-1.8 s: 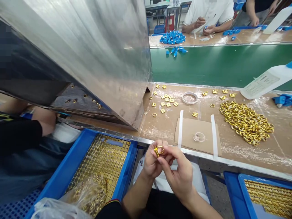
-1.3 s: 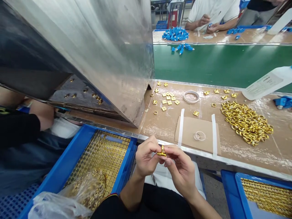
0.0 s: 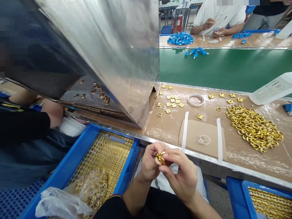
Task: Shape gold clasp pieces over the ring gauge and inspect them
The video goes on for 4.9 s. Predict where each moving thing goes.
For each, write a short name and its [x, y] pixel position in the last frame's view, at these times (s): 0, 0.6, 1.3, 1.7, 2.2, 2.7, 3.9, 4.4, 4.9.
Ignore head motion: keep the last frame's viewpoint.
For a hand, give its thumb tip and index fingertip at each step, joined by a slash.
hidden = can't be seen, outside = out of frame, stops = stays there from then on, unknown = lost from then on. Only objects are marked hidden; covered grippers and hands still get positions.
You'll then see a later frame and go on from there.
gold clasp with ring: [161, 158] [164, 152] [162, 149] [164, 150] [170, 158] [175, 162] outside outside [259, 216]
left hand: [164, 162]/[158, 161] [164, 153]/[161, 156] [158, 148]/[161, 153] [162, 148]/[163, 155] [175, 158]/[169, 160] [180, 164]/[176, 162] [185, 168]/[183, 163] [203, 174]/[200, 174] [200, 170]/[197, 170]
right hand: [162, 167]/[161, 157] [164, 158]/[167, 152] [164, 155]/[168, 148] [168, 155]/[168, 152] [176, 160]/[174, 153] [180, 168]/[180, 153] outside [263, 218]/outside [256, 216]/[264, 216]

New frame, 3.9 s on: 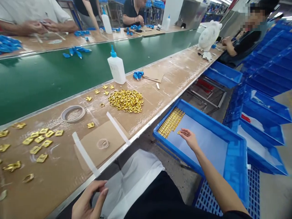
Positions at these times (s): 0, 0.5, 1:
gold clasp with ring: [179, 132] [175, 135] [173, 134]
left hand: [106, 189]/[104, 186] [122, 171]/[122, 173] [118, 172]/[118, 173]
right hand: [177, 132]/[178, 130] [173, 134]/[174, 134] [172, 136]/[174, 132]

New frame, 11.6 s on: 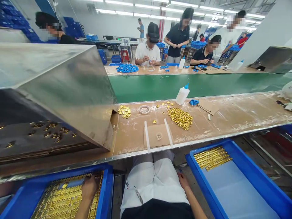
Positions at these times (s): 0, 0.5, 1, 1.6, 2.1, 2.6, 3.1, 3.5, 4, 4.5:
square gold clasp piece: hidden hidden [150, 176] [170, 168] [161, 152] [159, 145] stops
right hand: [175, 168]/[176, 167] [174, 170]/[176, 174] [153, 178]/[149, 183] [170, 165]/[166, 175] [163, 149]/[162, 145] [163, 134]/[160, 135] [162, 131]/[161, 133] [167, 136]/[166, 137] [164, 138]/[163, 139] [165, 138]/[162, 140]

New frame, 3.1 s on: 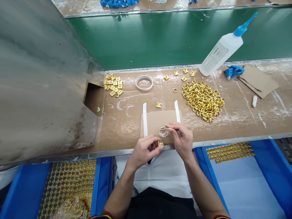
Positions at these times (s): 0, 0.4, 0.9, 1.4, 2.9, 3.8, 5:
thin applicator stick: [165, 128] [170, 138] [167, 140] [167, 141] [167, 130] [167, 140] [166, 140]
right hand: [170, 126]/[167, 129] [177, 136]/[174, 137] [171, 139]/[169, 140] [172, 140]/[167, 142] [172, 129]/[168, 131] [172, 139]/[168, 140] [172, 139]/[168, 140]

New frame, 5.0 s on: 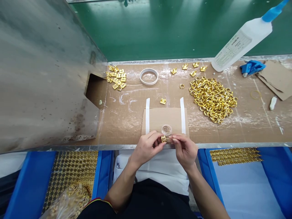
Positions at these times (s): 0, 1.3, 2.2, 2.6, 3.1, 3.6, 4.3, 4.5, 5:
thin applicator stick: [169, 139] [168, 130] [171, 138] [169, 138] [169, 138] [169, 139] [171, 131] [169, 130] [171, 133]
right hand: [175, 138]/[171, 139] [171, 129]/[167, 131] [182, 136]/[179, 138] [175, 138]/[172, 140] [175, 139]/[171, 140] [175, 139]/[171, 140] [176, 131]/[172, 133] [173, 129]/[169, 132] [180, 132]/[177, 133]

